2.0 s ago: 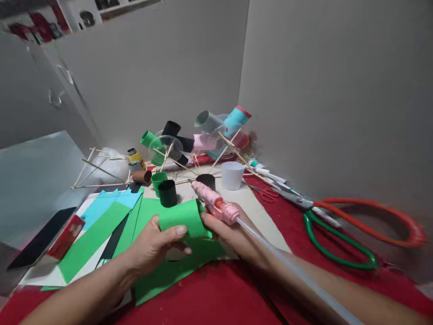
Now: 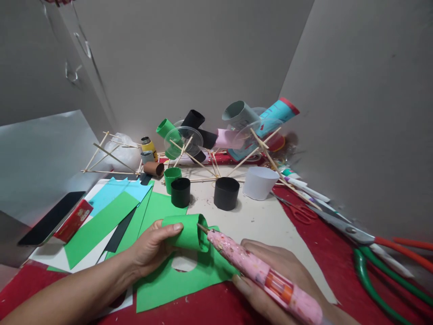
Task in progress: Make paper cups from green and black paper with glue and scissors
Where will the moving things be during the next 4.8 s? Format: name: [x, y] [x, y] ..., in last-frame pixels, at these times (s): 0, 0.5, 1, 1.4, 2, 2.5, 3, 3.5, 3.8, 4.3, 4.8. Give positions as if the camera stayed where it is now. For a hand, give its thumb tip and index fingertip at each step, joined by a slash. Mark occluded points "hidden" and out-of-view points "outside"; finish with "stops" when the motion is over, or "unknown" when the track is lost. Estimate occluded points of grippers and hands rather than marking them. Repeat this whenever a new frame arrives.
pink hot glue gun: [262, 274] [262, 274] [261, 272] [261, 270] [260, 266] [259, 265] [259, 264] [262, 268] [261, 265] stops
right hand: [233, 273]/[223, 270] [233, 270]/[215, 254] [233, 268]/[222, 264] [234, 267]/[223, 263] [233, 262]/[219, 250] [231, 262]/[227, 260] [234, 262]/[250, 279] [234, 265]/[222, 254] [234, 262]/[225, 260] [232, 260]/[231, 263] [232, 259]/[245, 276]

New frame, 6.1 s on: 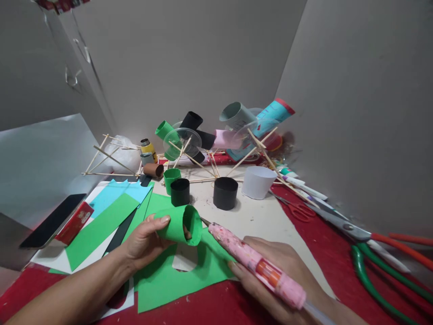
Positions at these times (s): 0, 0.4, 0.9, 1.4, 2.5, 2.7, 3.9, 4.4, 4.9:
green paper tube: [179, 224] [177, 222] [176, 220] [175, 218] [175, 217] [174, 217] [181, 226] stops
left hand: [171, 219]/[179, 223] [170, 219]/[177, 219] [167, 221]/[175, 217] [165, 218]/[172, 218] [165, 218]/[173, 214] [168, 222]/[175, 215] [183, 235]/[184, 237] [184, 237]/[181, 242] [184, 233]/[187, 231]
right hand: [229, 260]/[232, 268] [229, 262]/[244, 279] [227, 262]/[217, 249] [226, 265]/[239, 280] [227, 267]/[247, 285] [228, 266]/[246, 282] [233, 256]/[221, 250] [233, 256]/[216, 243] [233, 260]/[213, 239]

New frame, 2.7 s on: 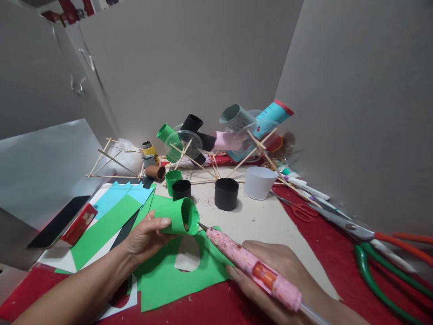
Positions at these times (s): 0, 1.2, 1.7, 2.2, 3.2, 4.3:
green paper tube: [176, 217] [183, 226] [184, 228] [185, 227] stops
pink hot glue gun: [252, 266] [261, 256] [263, 260] [263, 263] [261, 267] [259, 272]
left hand: [170, 222]/[177, 216] [185, 234]/[186, 237] [186, 236]/[183, 242] [185, 233]/[189, 231] [185, 231]/[182, 233] [184, 229]/[186, 227]
right hand: [229, 264]/[247, 280] [233, 254]/[223, 250] [234, 255]/[218, 242] [233, 258]/[214, 238] [233, 263]/[220, 260] [231, 267]/[217, 254]

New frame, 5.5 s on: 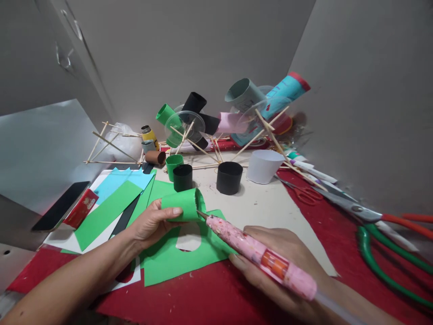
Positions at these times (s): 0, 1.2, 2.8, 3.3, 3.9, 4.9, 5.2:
green paper tube: [183, 205] [179, 201] [178, 198] [179, 197] [179, 199] [174, 203] [199, 218]
pink hot glue gun: [260, 255] [259, 259] [259, 256] [257, 254] [257, 259] [274, 231] [289, 224]
left hand: [184, 212]/[186, 205] [179, 207]/[176, 204] [174, 198]/[171, 197] [174, 198]/[170, 198] [175, 200]/[172, 201] [177, 211]/[176, 211] [205, 239]/[206, 239]
right hand: [229, 252]/[218, 240] [230, 254]/[217, 240] [229, 253]/[224, 246] [230, 251]/[228, 251] [230, 254]/[242, 265] [251, 230]/[264, 237] [285, 228]/[298, 225]

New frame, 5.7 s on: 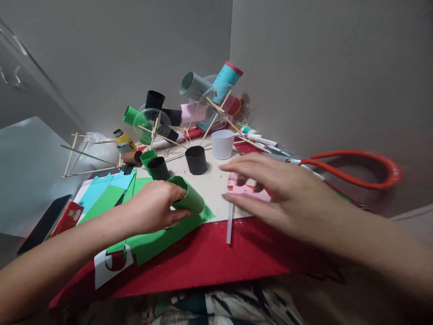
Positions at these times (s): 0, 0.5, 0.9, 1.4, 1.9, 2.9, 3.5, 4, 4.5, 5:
green paper tube: [187, 196] [189, 195] [187, 193] [181, 202] [183, 204] [187, 203] [188, 197] [185, 191] [186, 189] [198, 200]
left hand: [187, 215]/[173, 216] [183, 205]/[191, 198] [179, 234]/[182, 238] [183, 234]/[186, 242] [182, 236]/[186, 241] unknown
right hand: [230, 192]/[219, 173] [197, 202]/[196, 209] [194, 196]/[208, 205] [186, 206]/[199, 214] [188, 208]/[200, 218] [190, 214]/[189, 211] [189, 187]/[192, 179] [188, 181]/[181, 181] unknown

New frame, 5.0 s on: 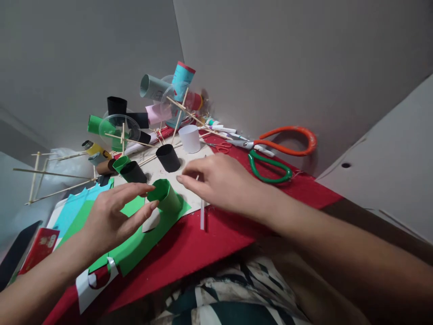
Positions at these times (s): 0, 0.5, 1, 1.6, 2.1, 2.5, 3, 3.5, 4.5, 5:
green paper tube: [165, 198] [174, 199] [175, 198] [176, 202] [167, 203] [167, 203] [171, 206] [153, 186] [164, 237] [159, 252]
green paper sheet with cutouts: [161, 228] [161, 228] [161, 228] [161, 228] [161, 228] [159, 238] [156, 246] [155, 243] [156, 292] outside
left hand: [157, 204]/[157, 190] [177, 198]/[183, 171] [175, 198]/[185, 178] [182, 201]/[183, 171] [145, 194]/[147, 190] [156, 206]/[157, 206] [156, 206]/[151, 207] [144, 199]/[143, 196] [144, 211]/[163, 217] [131, 216]/[155, 216]
right hand: [181, 178]/[186, 187] [219, 223]/[219, 241] [218, 221]/[219, 238] [213, 224]/[215, 240] [211, 238]/[214, 255] [197, 257]/[205, 274] [191, 261]/[200, 278] [184, 212]/[188, 201] [170, 225]/[186, 241] [189, 227]/[181, 207]

